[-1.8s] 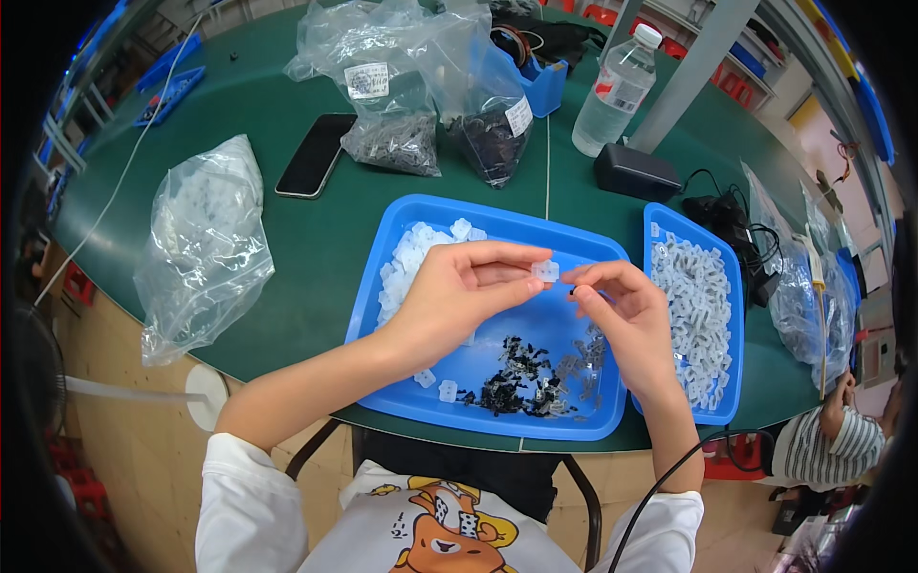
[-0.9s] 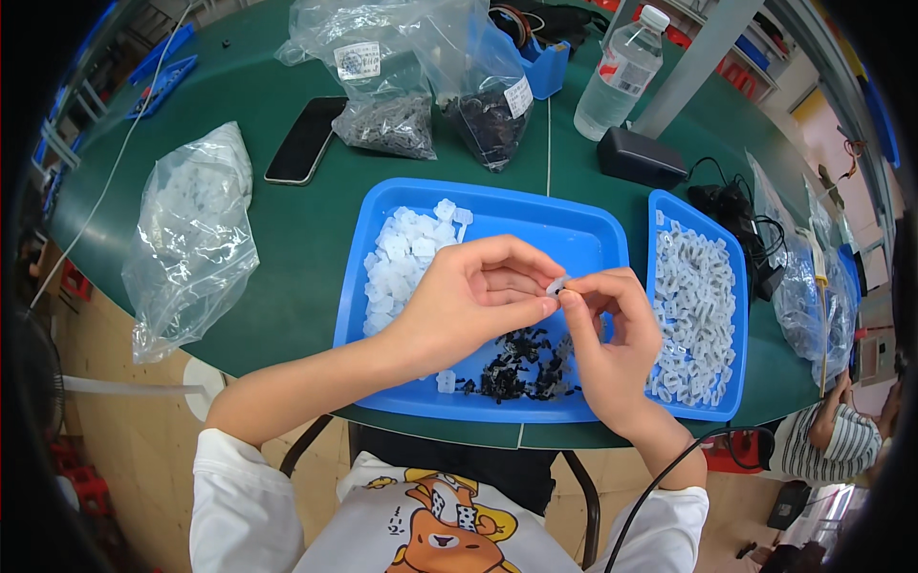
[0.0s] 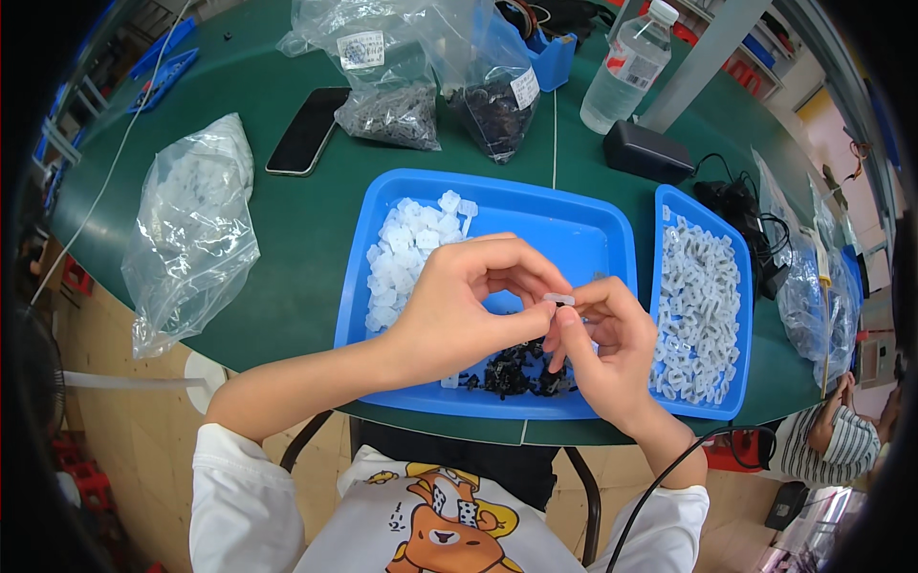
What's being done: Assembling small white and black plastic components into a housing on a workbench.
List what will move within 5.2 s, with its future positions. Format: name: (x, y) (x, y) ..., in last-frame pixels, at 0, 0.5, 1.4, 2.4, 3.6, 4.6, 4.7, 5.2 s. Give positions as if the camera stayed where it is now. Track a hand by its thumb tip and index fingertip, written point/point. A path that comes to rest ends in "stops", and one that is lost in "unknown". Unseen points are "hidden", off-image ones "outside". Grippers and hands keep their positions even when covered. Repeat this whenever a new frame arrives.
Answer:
white plastic housing: (559, 299) (552, 311) (530, 288) (522, 277) (562, 302) (568, 302) (568, 305) (576, 308)
small black plastic insert: (559, 305) hidden hidden (525, 277) (565, 302) (570, 301) (570, 304) (576, 305)
left hand: (547, 315)/(559, 288) (541, 320)/(554, 290) (530, 296)/(541, 280) (524, 297)/(538, 272) (556, 329)/(571, 289) (551, 320)/(571, 285) (553, 323)/(572, 289) (555, 326)/(582, 291)
right hand: (553, 314)/(557, 306) (549, 316)/(553, 314) (583, 339)/(580, 325) (575, 332)/(572, 320) (591, 316)/(593, 294) (590, 317)/(592, 299) (590, 318)/(594, 298) (596, 321)/(600, 291)

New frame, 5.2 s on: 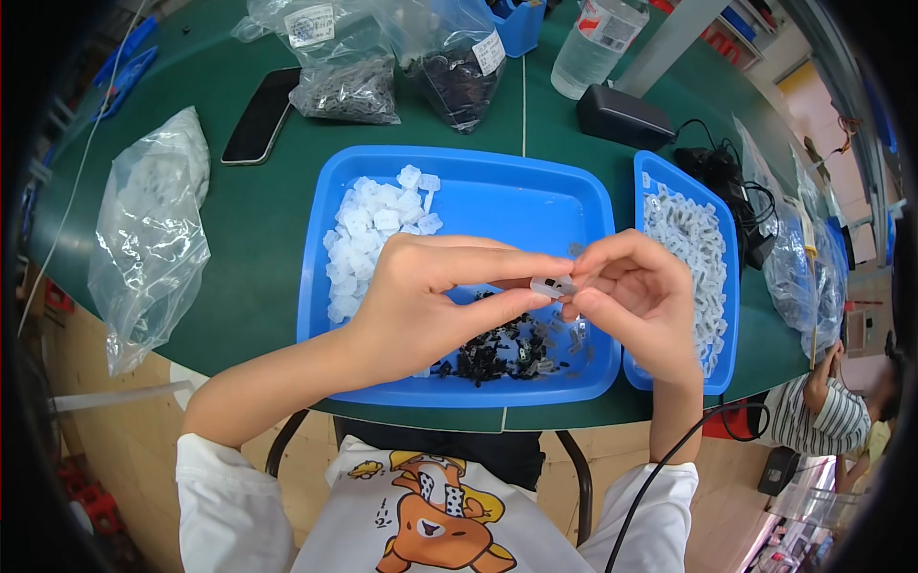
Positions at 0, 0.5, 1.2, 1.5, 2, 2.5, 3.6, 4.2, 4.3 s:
white plastic housing: (551, 286) (550, 296) (550, 301) (551, 292) (632, 234) hidden hidden hidden hidden
white plastic housing: hidden hidden hidden hidden hidden (424, 289) (506, 264) (505, 256) (509, 255)
left hand: (528, 307)/(556, 268) (527, 316)/(555, 279) (524, 322)/(553, 286) (529, 316)/(554, 274) (492, 268)/(523, 209) (423, 298)/(444, 290) (504, 260)/(508, 251) (498, 256)/(515, 248) (496, 253)/(516, 241)
right hand: (574, 300)/(577, 267) (576, 303)/(574, 277) (572, 304)/(575, 283) (565, 300)/(572, 278) (646, 253)/(661, 245) (555, 308)/(561, 292) (534, 304)/(536, 294) stops

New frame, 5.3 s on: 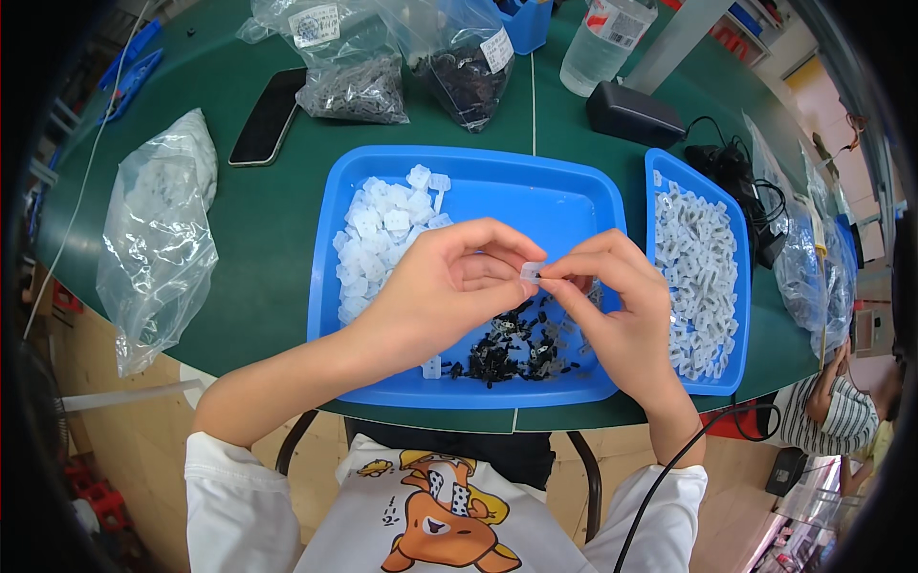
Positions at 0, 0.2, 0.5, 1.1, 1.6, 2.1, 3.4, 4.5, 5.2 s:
white plastic housing: (531, 272) (531, 276) (532, 275) (538, 281) (534, 291) (520, 278) (539, 275) (550, 290) (553, 297)
small black plastic insert: (539, 275) (537, 279) (535, 279) (536, 286) (535, 297) (523, 284) (541, 275) (551, 290) (554, 295)
small metal clip: hidden hidden hidden hidden hidden hidden (573, 275) (577, 293) (575, 293)
left hand: (531, 288)/(538, 259) (534, 290)/(537, 264) (532, 294)/(536, 264) (526, 295)/(530, 266) (527, 306)/(500, 251) (514, 292)/(512, 245) (537, 305)/(547, 259) (535, 318)/(554, 270) (540, 319)/(562, 275)
right hand: (551, 285)/(551, 270) (550, 287)/(548, 271) (550, 290)/(547, 276) (538, 295)/(544, 270) (535, 304)/(535, 282) (566, 282)/(566, 263) (584, 286)/(584, 269) (584, 308)/(585, 288) (580, 310)/(581, 289)

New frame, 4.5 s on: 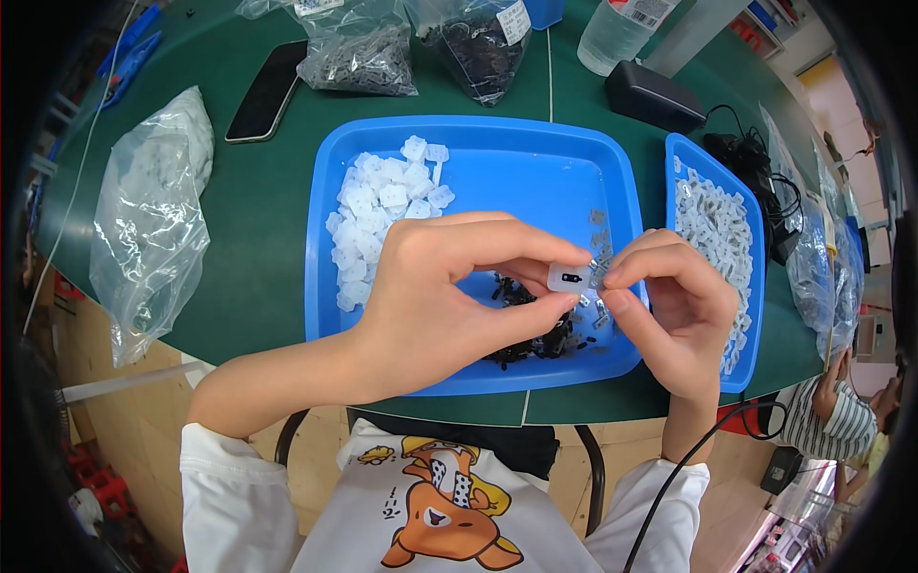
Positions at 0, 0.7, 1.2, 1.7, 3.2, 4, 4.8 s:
white plastic housing: (569, 278) (573, 285) (575, 286) (576, 287) (582, 319) (574, 322) hidden
small black plastic insert: (571, 278) (574, 284) (577, 284) (579, 285) (582, 316) (576, 319) hidden
small metal clip: (598, 282) (596, 282) (600, 285) hidden (605, 319) hidden hidden
left hand: (552, 308)/(575, 256) (558, 309)/(584, 262) (558, 312)/(584, 262) (557, 320)/(582, 264) (562, 329)/(595, 296) (558, 332)/(593, 300) (519, 287)/(531, 245)

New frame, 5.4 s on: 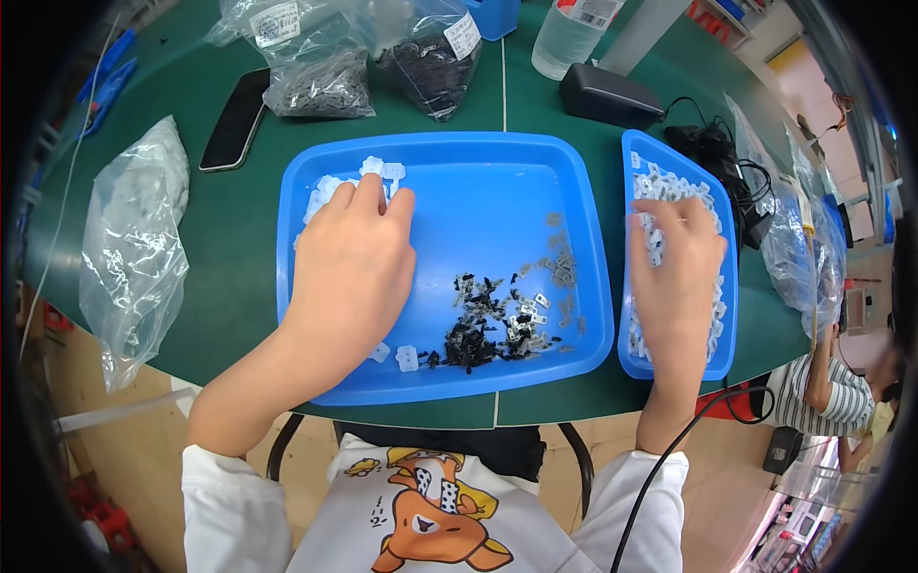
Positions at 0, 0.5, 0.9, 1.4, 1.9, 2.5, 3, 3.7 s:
white plastic housing: hidden hidden hidden (421, 205) (486, 256) (480, 238) (490, 252) (502, 258)
small black plastic insert: hidden hidden hidden hidden hidden hidden (534, 255) (525, 272)
left hand: (387, 237)/(394, 217) (384, 233)/(393, 217) (394, 235)/(395, 217) (411, 219)/(411, 206) (486, 263)/(503, 240) (486, 254)/(499, 225) (486, 260)/(512, 235) (494, 274)/(493, 247)
right hand: (637, 228)/(642, 214) (530, 283)/(526, 275) (531, 270)/(534, 263) (532, 268)/(535, 256) (538, 262)/(526, 240) (548, 259)/(527, 244) (542, 261)/(532, 245) (530, 285)/(529, 267)

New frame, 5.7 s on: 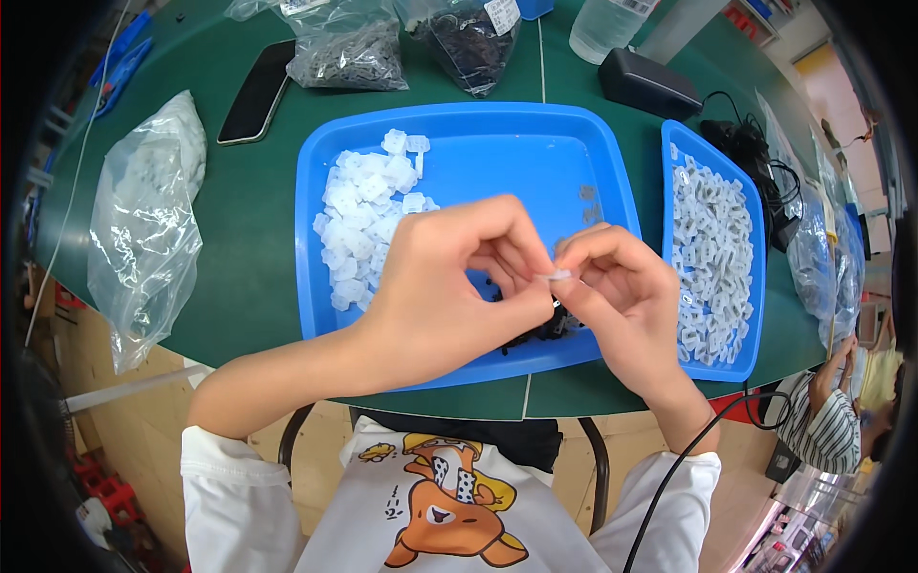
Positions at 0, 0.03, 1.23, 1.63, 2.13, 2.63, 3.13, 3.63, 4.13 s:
white plastic housing: (554, 275) (549, 269) (529, 230) (557, 259) (560, 261) (560, 266) (561, 281) (567, 274) (568, 293)
small black plastic insert: hidden hidden (529, 230) (560, 259) (561, 260) (561, 265) (562, 278) (567, 272) (570, 292)
small metal clip: hidden hidden (578, 266) (590, 263) (584, 268) (581, 273) (575, 283) (585, 275) (584, 291)
left hand: (537, 289)/(535, 273) (536, 285)/(534, 270) (544, 246)/(555, 225) (554, 287)/(571, 242) (548, 292)/(574, 244) (545, 291)/(571, 247) (550, 305)/(579, 258) (558, 304)/(581, 256) (556, 318)/(587, 268)
right hand: (557, 285)/(558, 259) (557, 283)/(556, 255) (587, 259)/(572, 246) (597, 260)/(585, 237) (593, 269)/(597, 208) (594, 278)/(595, 222) (589, 283)/(609, 246) (597, 279)/(599, 241) (592, 297)/(601, 257)

